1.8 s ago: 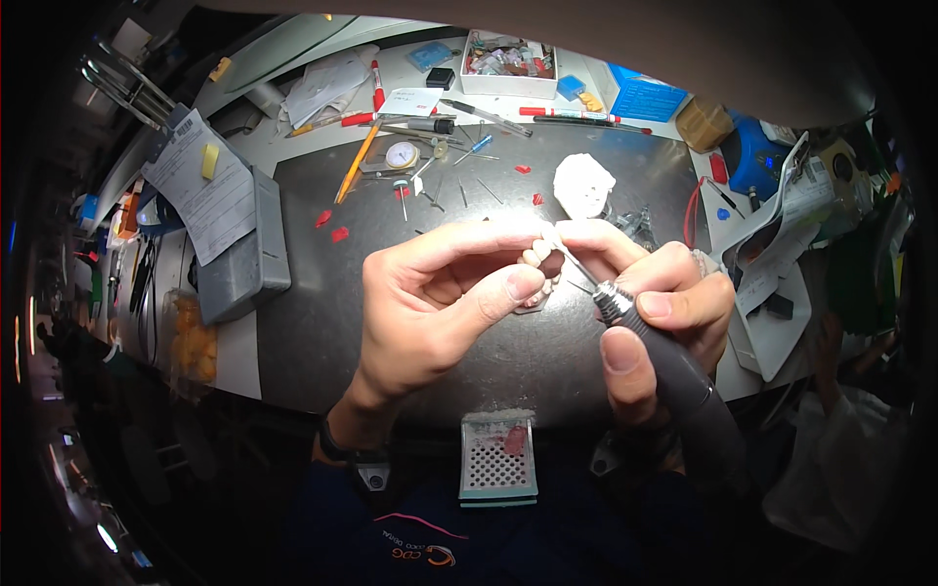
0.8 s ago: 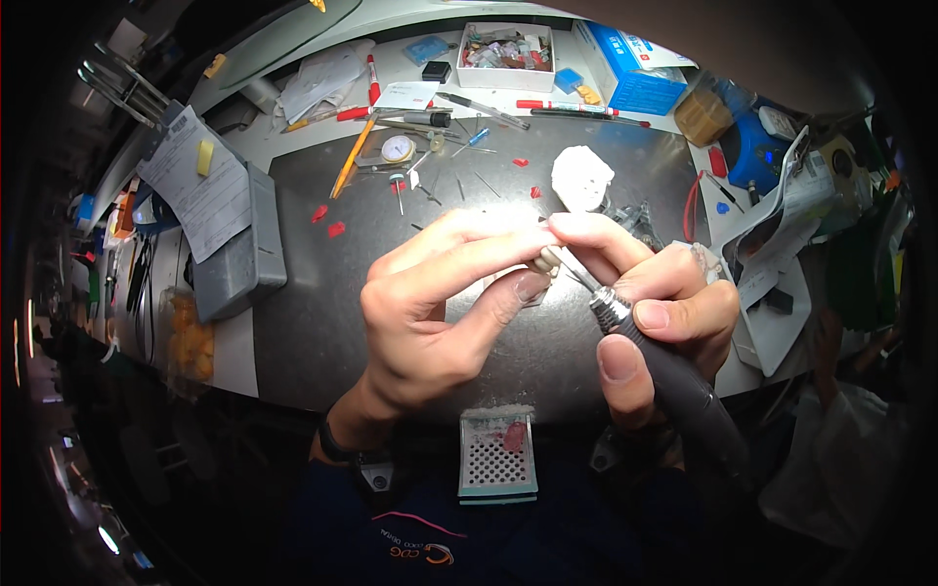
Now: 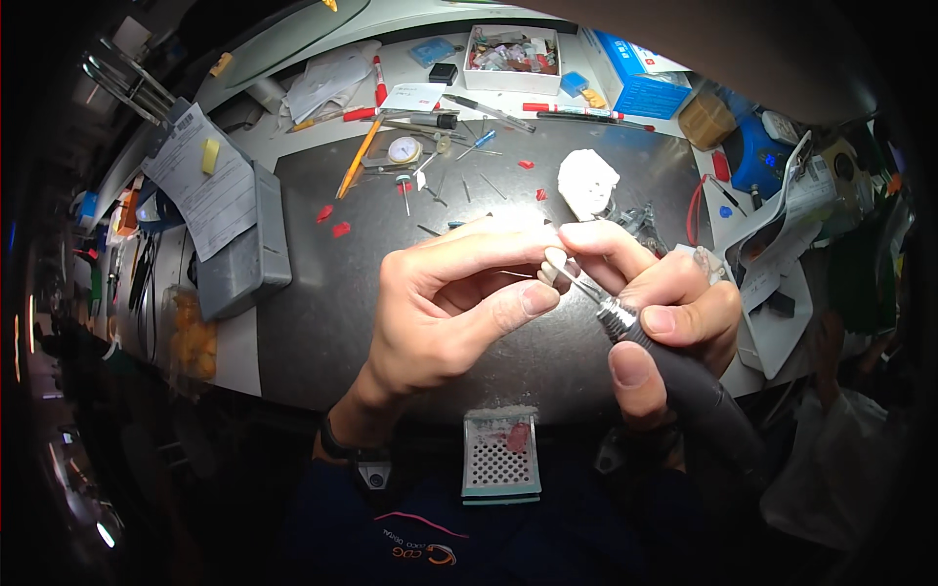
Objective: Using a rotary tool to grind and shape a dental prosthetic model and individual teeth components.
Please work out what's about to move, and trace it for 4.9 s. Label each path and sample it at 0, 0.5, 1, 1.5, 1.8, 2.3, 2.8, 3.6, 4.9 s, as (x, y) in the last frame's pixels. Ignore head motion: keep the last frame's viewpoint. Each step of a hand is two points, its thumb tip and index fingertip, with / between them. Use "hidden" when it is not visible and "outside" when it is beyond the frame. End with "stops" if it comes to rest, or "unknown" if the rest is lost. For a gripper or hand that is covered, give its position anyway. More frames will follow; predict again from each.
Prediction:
dark grey rotary handpiece: (683, 381) (655, 315) (665, 307) (674, 346) (682, 333) (686, 326) (686, 320) (654, 345) (613, 264)
white dental bridge: (554, 267) (533, 262) (537, 265) (538, 314) (546, 279) (560, 285) (558, 282) (510, 297) (514, 284)
thin metal grinding bur: (577, 281) (598, 193) (590, 191) (586, 215) (605, 204) (620, 200) (618, 197) (584, 208) hidden
left hand: (538, 297)/(559, 250) (539, 293)/(518, 245) (543, 293)/(521, 249) (547, 337)/(531, 296) (528, 311)/(521, 251) (524, 302)/(544, 264) (532, 308)/(554, 256) (462, 252)/(525, 269) (484, 288)/(500, 265)
right hand: (626, 358)/(671, 313) (569, 272)/(610, 216) (567, 269)/(605, 219) (562, 319)/(613, 266) (572, 298)/(632, 247) (574, 298)/(640, 237) (586, 291)/(646, 231) (548, 305)/(608, 264) (539, 212)/(545, 195)

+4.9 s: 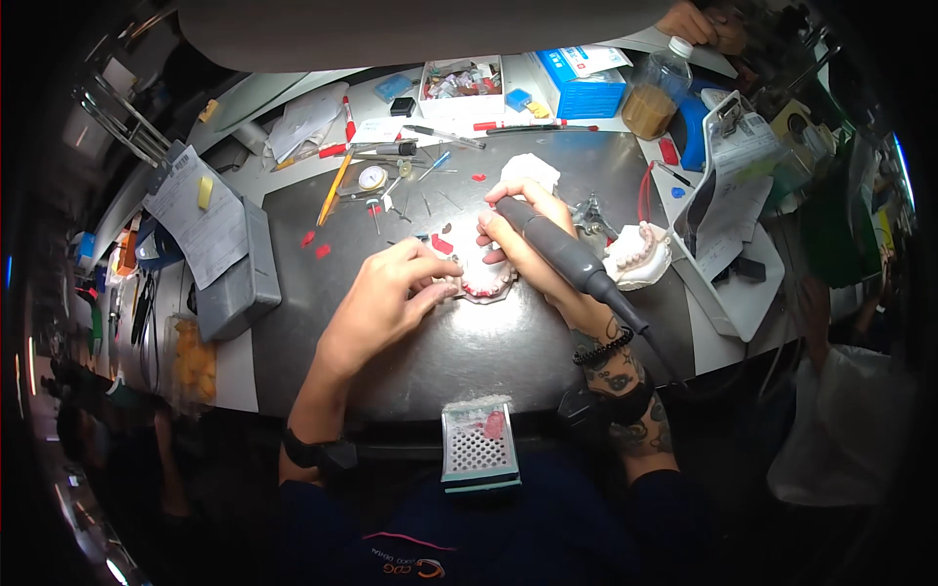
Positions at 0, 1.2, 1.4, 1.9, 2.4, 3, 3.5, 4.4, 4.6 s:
dark grey rotary handpiece: (561, 252) (495, 271) (497, 268) (510, 262) (531, 262) (516, 253) (561, 207) (570, 194) (564, 197)
left hand: (446, 288)/(458, 265) (468, 311)/(466, 298) (468, 308)/(461, 297) (445, 253)/(452, 221) (448, 260)/(460, 235) (469, 261)/(480, 208) (530, 182)/(529, 175) (393, 191)/(395, 178) (444, 254)/(441, 218)
right hand: (487, 215)/(491, 200) (476, 234)/(466, 225) (464, 236)/(464, 220) (451, 268)/(457, 243) (456, 259)/(470, 259) (476, 274)/(465, 260) (568, 174)/(544, 183) (611, 171)/(580, 180) (608, 176)/(578, 179)

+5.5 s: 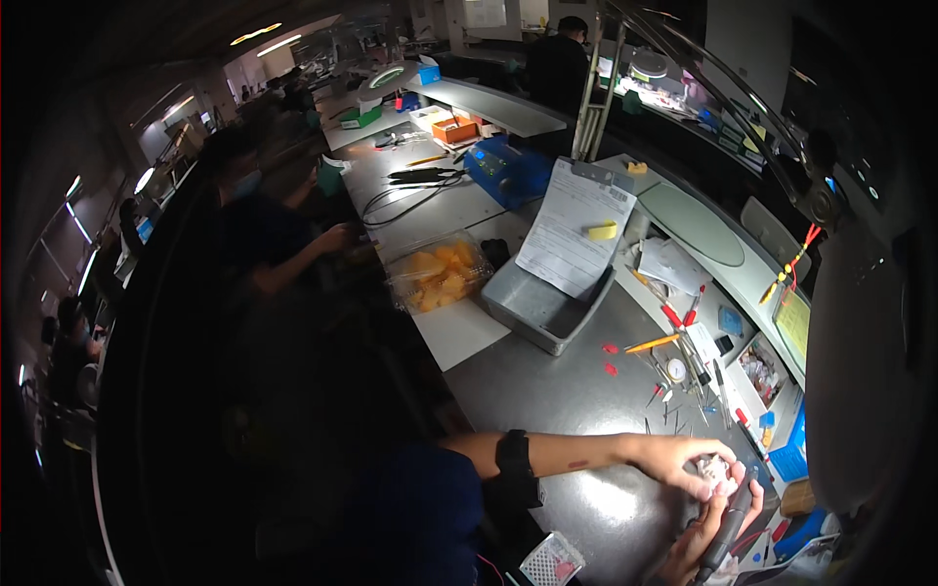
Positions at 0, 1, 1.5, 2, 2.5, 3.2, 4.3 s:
dark grey rotary handpiece: (728, 524) (712, 540) (707, 515) (722, 509) (723, 522) (714, 548) (733, 540)
plaster dental cast with pink gums: (714, 472) (680, 471) (690, 439) (706, 431) (697, 448) hidden (713, 483)
left hand: (703, 498)/(736, 468) (683, 471)/(705, 443) (691, 443)/(687, 426) (713, 436)/(708, 419) (710, 439)/(705, 422) (739, 487)/(727, 477) (718, 500)/(716, 460)
right hand: (726, 513)/(754, 486) (696, 488)/(727, 474) (710, 480)/(736, 465) (716, 487)/(750, 468) (707, 499)/(746, 479) (706, 494)/(746, 482) (709, 508)/(753, 503)

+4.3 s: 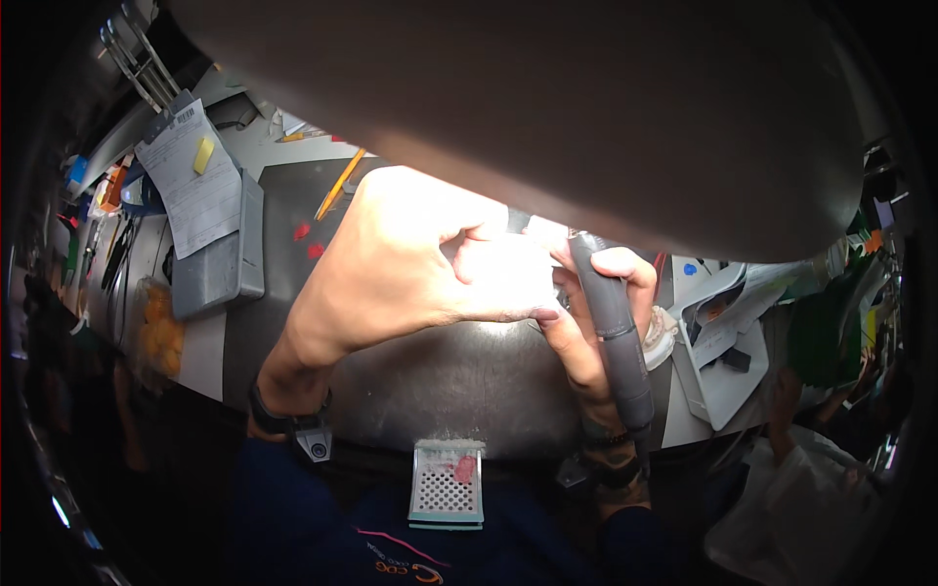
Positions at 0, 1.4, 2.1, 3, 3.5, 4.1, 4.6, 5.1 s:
dark grey rotary handpiece: (614, 325) (608, 304) (605, 303) (592, 302) (595, 311) (674, 369) (643, 377) (637, 375)
plaster dental cast with pink gums: (513, 275) (497, 270) (496, 271) (528, 281) (525, 284) (541, 196) (570, 207) (560, 213)
metal articulator with plaster casts: (654, 334) (654, 334) (654, 334) (654, 334) (654, 334) (593, 290) stops
left hand: (521, 311)/(453, 271) (505, 298)/(490, 252) (516, 302)/(498, 256) (538, 305)/(517, 263) (524, 313)/(514, 274) (560, 189)/(544, 174) (585, 196)/(577, 189) (581, 198)/(579, 198)
right hand: (536, 312)/(598, 259) (553, 288)/(594, 240) (544, 291)/(579, 239) (503, 318)/(582, 228) (513, 308)/(580, 236) (641, 326)/(681, 305) (611, 337)/(647, 314) (607, 337)/(641, 315)

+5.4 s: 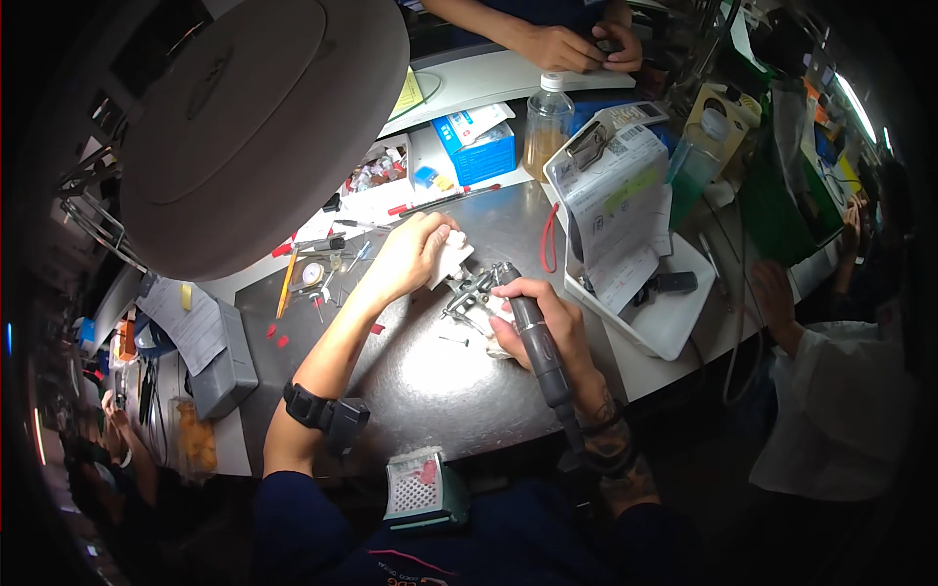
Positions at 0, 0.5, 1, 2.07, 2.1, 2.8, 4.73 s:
dark grey rotary handpiece: (538, 341) (537, 340) (552, 345) (468, 346) (463, 346) (443, 320) (460, 294)
plaster dental cast with pink gums: (444, 243) (444, 245) (437, 243) (365, 322) (364, 323) (349, 307) (365, 291)
metal articulator with plaster casts: (471, 292) (470, 291) (469, 293) (368, 342) (366, 343) (353, 328) (373, 315)
left hand: (444, 228)/(452, 225) (442, 229)/(448, 229) (434, 214)/(458, 234) (385, 327)/(371, 286) (383, 326)/(368, 287) (354, 303)/(354, 265) (374, 305)/(369, 245)
right hand: (496, 321)/(510, 290) (495, 320)/(510, 287) (499, 319)/(526, 278) (410, 386)/(447, 291) (410, 389)/(440, 292) (402, 376)/(431, 283) (415, 352)/(460, 242)

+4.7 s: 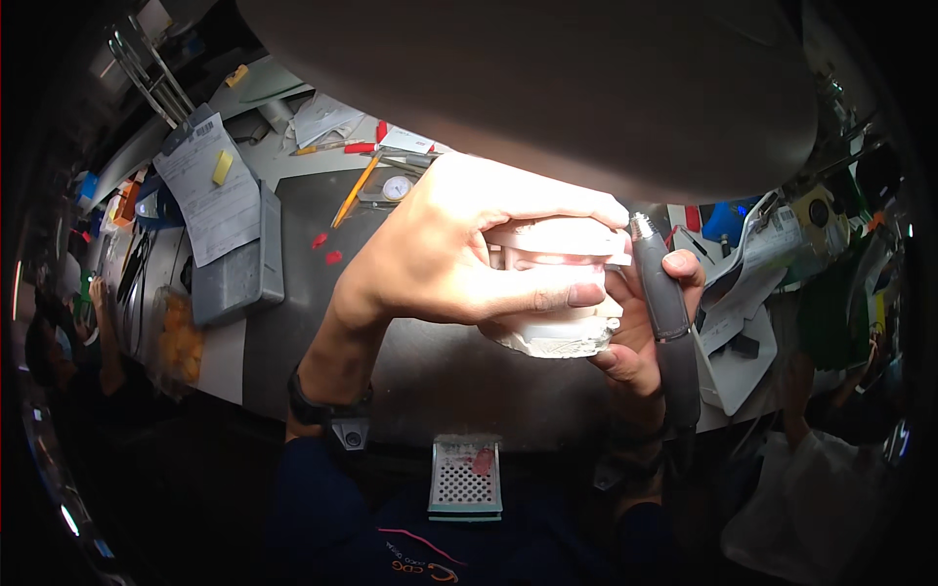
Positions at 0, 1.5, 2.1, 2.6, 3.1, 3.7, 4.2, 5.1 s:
dark grey rotary handpiece: (668, 314) (670, 316) (654, 315) (695, 340) (698, 342) (696, 358) (698, 365) (685, 330)
white dental bridge: hidden (585, 305) (583, 301) (580, 296) (588, 297) (582, 301) (536, 247) hidden
plaster dental cast with pink gums: (557, 261) (584, 281) (552, 272) (585, 272) (601, 273) (599, 278) (549, 230) (557, 227)
metal articulator with plaster casts: (551, 293) (571, 318) (550, 288) (592, 293) (611, 295) (605, 296) (578, 265) (575, 277)
left hand: (589, 292)/(600, 212) (572, 348)/(621, 235) (573, 299)/(567, 243) (570, 319)/(564, 241) (547, 261)/(566, 233) (527, 210)/(563, 249) (517, 181)/(560, 177) (553, 218)/(559, 191)
right hand: (594, 357)/(673, 255) (610, 308)/(623, 235) (579, 304)/(642, 245) (650, 336)/(693, 286) (658, 340)/(693, 293) (658, 364)/(700, 327) (650, 358)/(696, 332) (664, 282)/(671, 248)

